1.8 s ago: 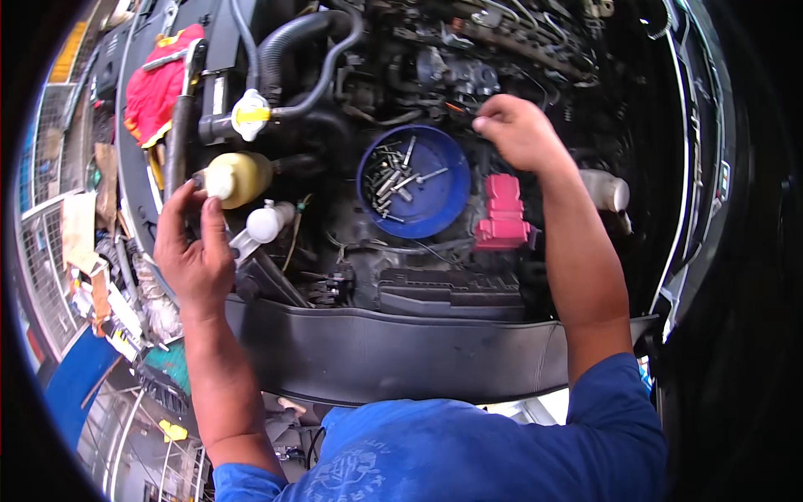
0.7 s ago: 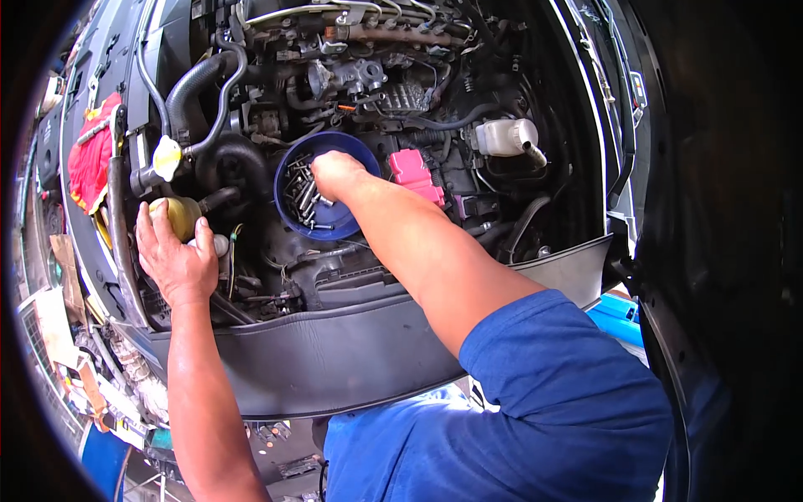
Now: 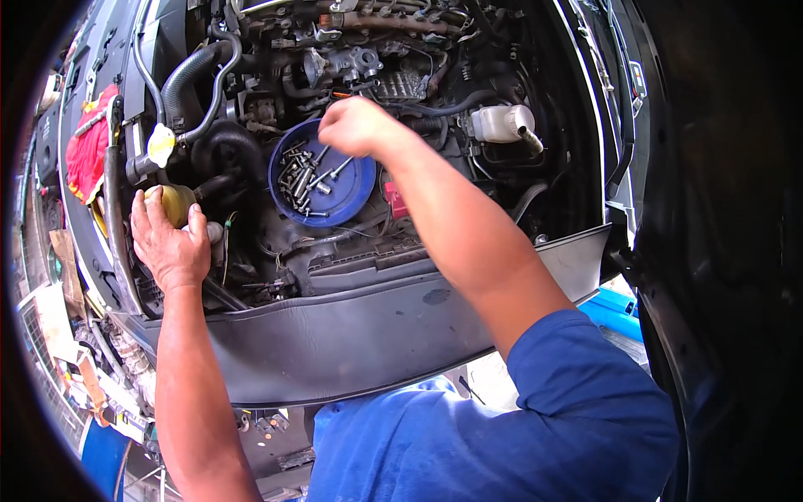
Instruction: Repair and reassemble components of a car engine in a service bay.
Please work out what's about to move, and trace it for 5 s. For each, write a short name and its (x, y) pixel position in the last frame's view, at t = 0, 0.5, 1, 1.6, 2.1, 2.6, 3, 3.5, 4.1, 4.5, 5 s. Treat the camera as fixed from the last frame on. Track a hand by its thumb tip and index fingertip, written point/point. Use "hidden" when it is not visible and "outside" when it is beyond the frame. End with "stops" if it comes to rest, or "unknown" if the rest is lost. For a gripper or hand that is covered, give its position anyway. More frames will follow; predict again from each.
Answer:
right hand: (329, 140)/(325, 133) (437, 81)/(436, 78) (432, 67)/(428, 68) (432, 55)/(429, 57) (432, 55)/(427, 57) (429, 55)/(429, 58) (437, 56)/(427, 58) (437, 57)/(425, 58) (439, 55)/(427, 57) (438, 56)/(426, 57) (445, 60)/(433, 59)

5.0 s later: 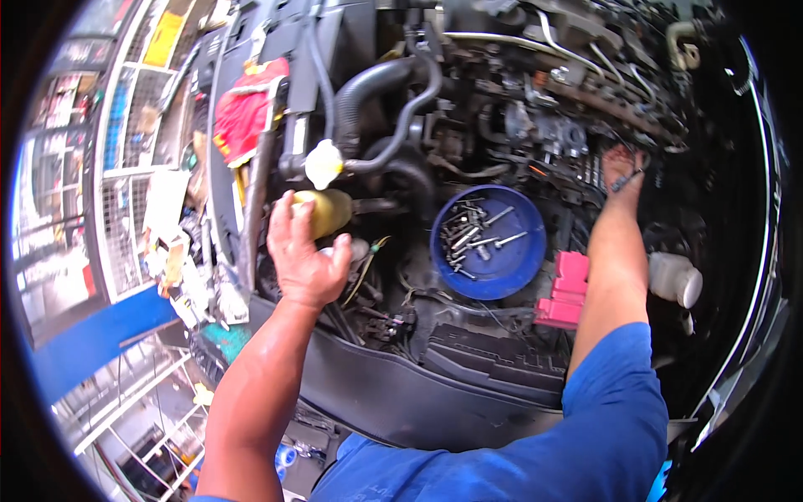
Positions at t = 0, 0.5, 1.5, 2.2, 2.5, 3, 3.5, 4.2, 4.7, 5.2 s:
ratchet wrench with extension bar: (275, 107) (275, 107) (275, 107) (292, 106) (305, 100) (296, 86) (211, 164) (502, 285) (564, 220) (547, 198)
long metal pipe: (253, 207) (253, 207) (253, 207) (275, 197) (279, 200) (295, 244) (300, 242) (315, 236) stops
long chrome socket: (241, 90) (241, 90) (241, 90) (241, 91) (250, 91) (231, 33) (192, 222) (235, 169) hidden hidden
left hand: (340, 240)/(308, 199) (342, 239)/(311, 199) (355, 231)/(321, 192) (286, 207)/(265, 180) (287, 222)/(268, 197) (295, 260)/(275, 232) (220, 230)/(190, 191) (243, 178)/(236, 173) (373, 258)/(358, 180) (546, 192)/(550, 179)
right hand: (643, 151)/(631, 146) (642, 150)/(633, 145) (655, 164)/(647, 168) (284, 101)/(305, 84) (305, 102)/(314, 90) (287, 41)/(320, 20) (234, 162)/(244, 144) (513, 220)/(504, 211) (620, 198)/(599, 194) (561, 215)/(564, 189)

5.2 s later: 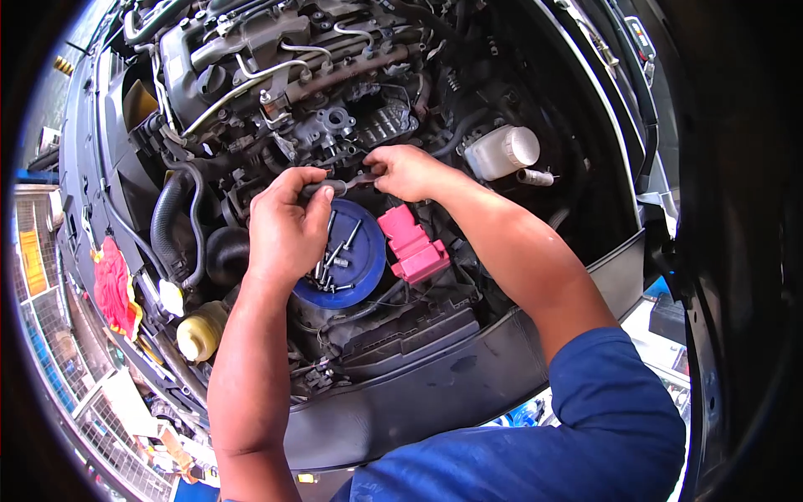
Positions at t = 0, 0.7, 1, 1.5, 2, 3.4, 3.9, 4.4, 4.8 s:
ratchet wrench with extension bar: (341, 187) (327, 185) (331, 180) (369, 162) (372, 166) (365, 154) (400, 140) (345, 154) (351, 150)
left hand: (321, 190)/(319, 177) (319, 187)/(315, 176) (329, 183)/(323, 172) (388, 150)/(382, 143) (385, 159)/(381, 156) (376, 146)/(375, 125) (413, 123)/(413, 108) (358, 154)/(351, 123) (357, 145)/(362, 126)
right hand: (375, 184)/(366, 162) (352, 188)/(349, 174) (349, 184)/(349, 170) (355, 179)/(350, 166) (357, 181)/(356, 167) (341, 180)/(349, 167) (341, 176)/(350, 166) (339, 165)/(342, 157) (337, 164)/(342, 161)

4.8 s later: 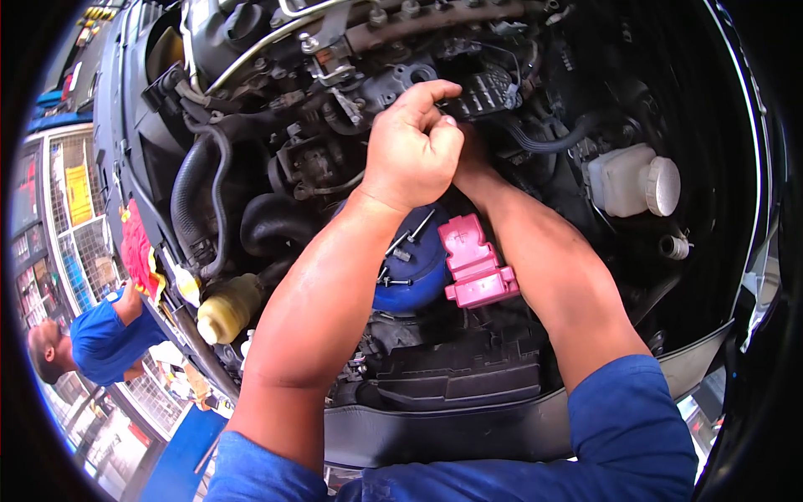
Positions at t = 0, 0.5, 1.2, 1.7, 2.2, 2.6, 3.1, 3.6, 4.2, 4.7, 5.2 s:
ratchet wrench with extension bar: (435, 123) (439, 103) (451, 92) (426, 131) (430, 144) (429, 149) (491, 145) (558, 179) (379, 326) (382, 292) (413, 302)
left hand: (445, 121)/(454, 96) (453, 110)/(463, 95) (472, 100)/(471, 87) (443, 136)/(445, 105) (441, 154)/(441, 132) (422, 177)/(413, 140) (392, 229)/(388, 196) (410, 230)/(406, 204) (419, 324)/(417, 312) (397, 307)/(403, 299) (413, 322)/(421, 305)
right hand: (415, 135)/(422, 129) (414, 131)/(411, 118) (414, 134)/(412, 119) (413, 144)/(420, 133) (416, 144)/(433, 140) (427, 140)/(435, 138) (482, 167)/(487, 165) (527, 201)/(534, 203) (465, 247)/(463, 221) (449, 32)/(434, 44) (442, 34)/(419, 40)

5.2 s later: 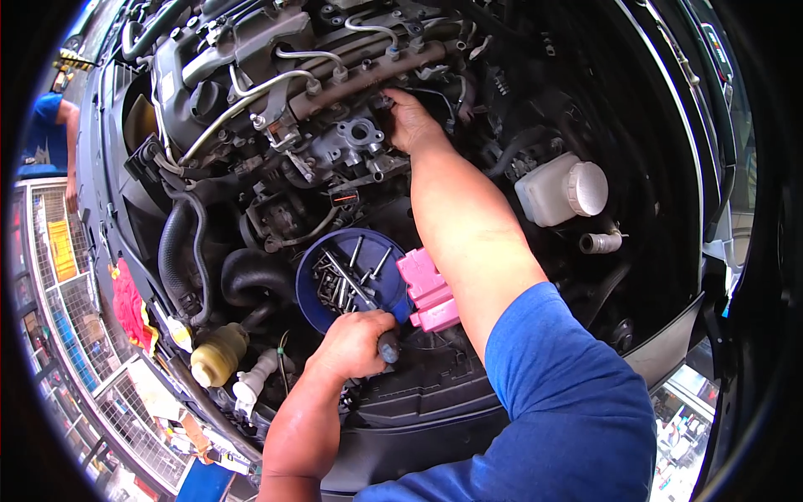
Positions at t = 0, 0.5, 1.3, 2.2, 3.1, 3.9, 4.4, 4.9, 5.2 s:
ratchet wrench with extension bar: (383, 333) (392, 336) (396, 337) (396, 334) (368, 366) (391, 442) (399, 426) (412, 385) (408, 374)
small chrome socket: hidden hidden hidden hidden (392, 140) (342, 261) (362, 247) (379, 222) (393, 210)
left hand: (385, 351)/(391, 335) (387, 352)/(395, 333) (390, 350)/(398, 333) (390, 349)/(397, 332) (374, 388)/(382, 373) (400, 475)/(392, 465) (397, 468)/(396, 458) (404, 445)/(405, 430) (389, 432)/(391, 418)
right hand: (382, 82)/(363, 90) (386, 75)/(357, 91) (391, 76)/(356, 90) (387, 80)/(357, 94) (388, 139)/(382, 128) (340, 257)/(328, 241) (359, 245)/(348, 230) (373, 221)/(364, 204) (385, 201)/(375, 188)

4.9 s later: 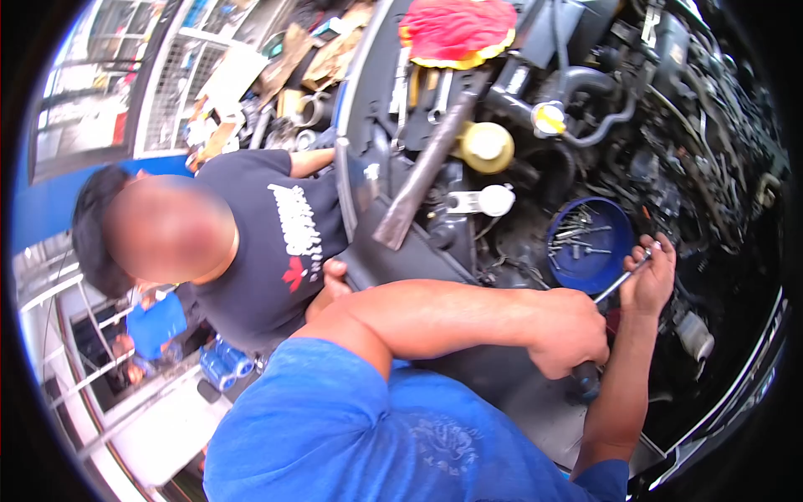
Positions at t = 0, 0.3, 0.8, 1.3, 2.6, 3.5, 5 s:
ratchet wrench with extension bar: (585, 333) (580, 324) (532, 301) (539, 277) (567, 261) (551, 238) (570, 237)
small chrome socket: (654, 247) (655, 250) (625, 240) hidden hidden hidden (623, 272)
left hand: (563, 363)/(574, 354) (564, 346)/(579, 339) (516, 328)/(536, 314) (524, 300)/(543, 289) (559, 277)/(572, 270) (540, 205)/(533, 189) (569, 247)/(563, 244)
right hand: (655, 244)/(659, 232) (661, 243)/(661, 232) (620, 241)/(621, 231) (570, 242)/(565, 233) (586, 278)/(586, 265) (582, 263)/(577, 251) (621, 276)/(623, 264)

